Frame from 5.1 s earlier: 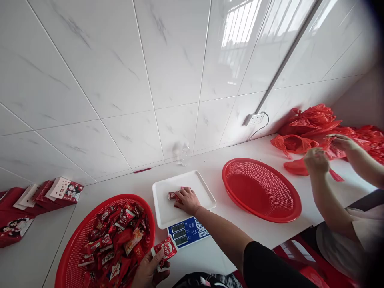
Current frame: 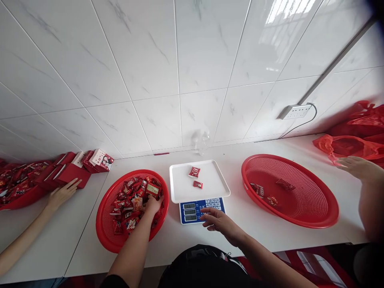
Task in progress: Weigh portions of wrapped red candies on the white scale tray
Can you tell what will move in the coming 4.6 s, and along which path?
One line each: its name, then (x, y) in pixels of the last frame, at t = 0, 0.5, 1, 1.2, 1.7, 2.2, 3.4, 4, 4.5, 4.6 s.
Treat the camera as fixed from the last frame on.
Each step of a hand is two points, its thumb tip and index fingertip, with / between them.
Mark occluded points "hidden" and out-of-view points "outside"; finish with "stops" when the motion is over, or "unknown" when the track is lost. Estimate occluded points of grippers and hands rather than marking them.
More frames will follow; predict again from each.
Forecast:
dark red wrapped candy: hidden hidden hidden (190, 207) (189, 180) stops
red candy packet with white print: hidden (153, 195) (164, 200) (181, 209) (187, 214) (198, 220) (203, 183) (203, 178) stops
maroon candy packet: hidden hidden (162, 213) (185, 226) (185, 228) (187, 232) (186, 228) (194, 230) (197, 227) (199, 228)
left hand: (163, 196)/(153, 197) (151, 197)/(150, 193) (162, 202)/(151, 192) (186, 210)/(184, 201) (189, 214)/(188, 209) (190, 218)/(188, 215) (188, 227)/(187, 214) (196, 225)/(189, 208) (175, 204)/(176, 201) (163, 199)/(165, 197)
right hand: (203, 214)/(200, 212) (205, 213)/(202, 212) (191, 211)/(189, 209) (187, 211)/(187, 210) (191, 205)/(188, 202) (198, 217)/(198, 218) (202, 198)/(198, 191) (191, 217)/(185, 208) (195, 220)/(193, 224) (197, 220)/(195, 223)

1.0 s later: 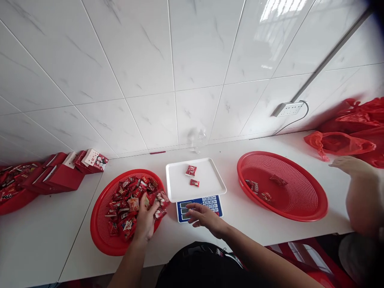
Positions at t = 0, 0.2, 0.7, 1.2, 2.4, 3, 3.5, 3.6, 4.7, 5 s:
dark red wrapped candy: hidden (187, 206) (186, 179) stops
red candy packet with white print: (161, 200) (178, 209) (184, 213) (195, 219) (200, 181) (200, 176) stops
maroon candy packet: (159, 213) (183, 225) (182, 227) (184, 231) (183, 227) (191, 229) (194, 226) (196, 227) (201, 230) (199, 228)
left hand: (158, 202)/(147, 192) (183, 210)/(181, 201) (186, 213)/(185, 208) (187, 217)/(185, 214) (185, 226)/(184, 213) (193, 224)/(186, 207) (172, 204)/(173, 200) (160, 199)/(162, 196) (153, 195)/(154, 192) (152, 187)/(151, 189)
right hand: (188, 210)/(186, 208) (184, 210)/(183, 209) (188, 205)/(185, 201) (195, 216)/(195, 217) (199, 196)/(195, 190) (188, 217)/(182, 208) (192, 219)/(190, 223) (194, 219)/(192, 222) (199, 222)/(198, 224) (197, 221)/(196, 223)

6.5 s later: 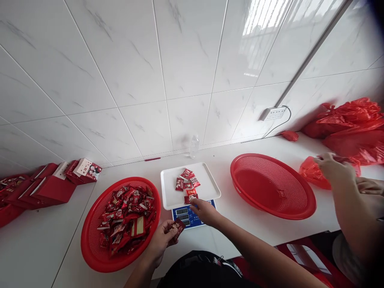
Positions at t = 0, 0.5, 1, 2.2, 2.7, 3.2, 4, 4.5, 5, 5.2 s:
red plastic basket: (272, 186) (272, 186) (265, 186) (260, 186) stops
red candy packet with white print: (194, 182) (194, 182) (194, 182) (202, 179) hidden hidden hidden hidden hidden hidden
maroon candy packet: (176, 230) (176, 230) (180, 231) (179, 232) (181, 230) (177, 234) (188, 192) (192, 183) stops
left hand: (179, 227)/(178, 225) (178, 227)/(178, 225) (182, 227)/(182, 226) (180, 229)/(180, 229) (183, 226)/(182, 226) (179, 230)/(179, 231) (187, 197)/(184, 186) (148, 214)/(143, 204) (148, 216)/(145, 199) (144, 213)/(144, 199)
right hand: (190, 206)/(189, 207) (219, 185)/(222, 176) (228, 187)/(229, 182) (200, 177)/(201, 178) (212, 174)/(216, 168) (177, 189)/(178, 182) (243, 184)/(251, 176) (208, 205)/(206, 196) (209, 211)/(205, 203) (211, 212)/(207, 204)

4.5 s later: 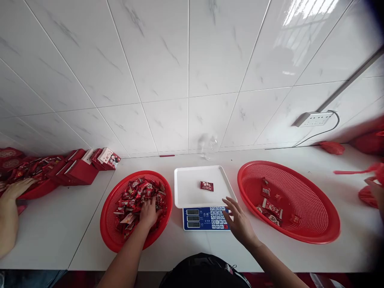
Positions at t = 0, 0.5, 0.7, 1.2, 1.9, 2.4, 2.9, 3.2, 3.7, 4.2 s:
small dark red wrapped candy: hidden hidden hidden (151, 199) (200, 197) (202, 192) stops
gold and red candy packet: hidden hidden hidden hidden hidden hidden (159, 191) (168, 193) (198, 197) (193, 187)
left hand: (160, 207)/(156, 197) (159, 209)/(158, 193) (155, 206)/(157, 192) (156, 192)/(155, 192) (208, 206)/(197, 186) (160, 191)/(159, 185) (161, 190)/(160, 188) (168, 190)/(166, 187) (191, 206)/(189, 201) (160, 213)/(156, 203)
right hand: (223, 210)/(221, 200) (224, 217)/(220, 208) (226, 218)/(221, 209) (219, 220)/(215, 212) (213, 197)/(214, 191) (219, 224)/(215, 219) (211, 223)/(208, 219) (202, 218)/(199, 217) (197, 207)/(195, 209) (207, 231)/(205, 230)

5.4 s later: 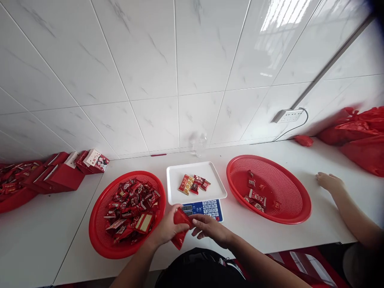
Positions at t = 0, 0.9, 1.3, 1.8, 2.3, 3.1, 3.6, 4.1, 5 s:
plain red packet: (182, 218) (193, 178) stops
large red printed snack packet: hidden hidden hidden hidden hidden (188, 231) (192, 224) (191, 226) (194, 223)
left hand: (186, 225)/(183, 206) (158, 214)/(158, 211) (150, 223)/(151, 214) (150, 221)/(150, 214) (145, 222)/(145, 212) (190, 233)/(190, 216) (151, 219)/(150, 213) (150, 221)/(149, 215) (143, 204)/(132, 197)
right hand: (193, 221)/(188, 223) (200, 228)/(197, 226) (208, 228)/(206, 226) (235, 199)/(236, 197) (258, 196)/(260, 194) (189, 229)/(193, 228) (196, 219)/(195, 221) stops

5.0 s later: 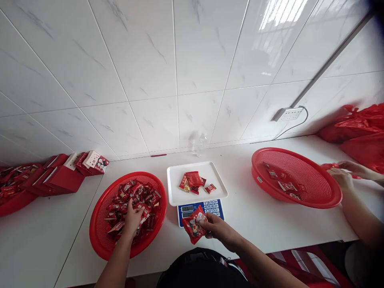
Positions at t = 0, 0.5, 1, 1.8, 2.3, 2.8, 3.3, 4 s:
small red and white candy: (210, 188) (210, 188) (210, 188) (211, 188) (211, 178) (211, 178) hidden hidden
large red printed snack packet: (196, 224) (202, 216) (205, 219) (181, 224) (181, 223) (180, 223) (180, 224) (193, 232)
slim red wrapped candy: (139, 208) (150, 210) (149, 208) hidden hidden hidden hidden hidden
left hand: (145, 205)/(133, 198) (152, 205)/(152, 199) (145, 206)/(147, 196) (181, 219)/(182, 216) (180, 218)/(181, 215) (180, 218)/(181, 215) (179, 218)/(180, 216) (193, 227)/(194, 222)
right hand: (199, 221)/(199, 222) (208, 212)/(205, 213) (211, 216)/(208, 218) (209, 199)/(206, 189) (194, 190)/(192, 180) (189, 194)/(185, 181) (200, 186)/(198, 180) (195, 221)/(190, 227)

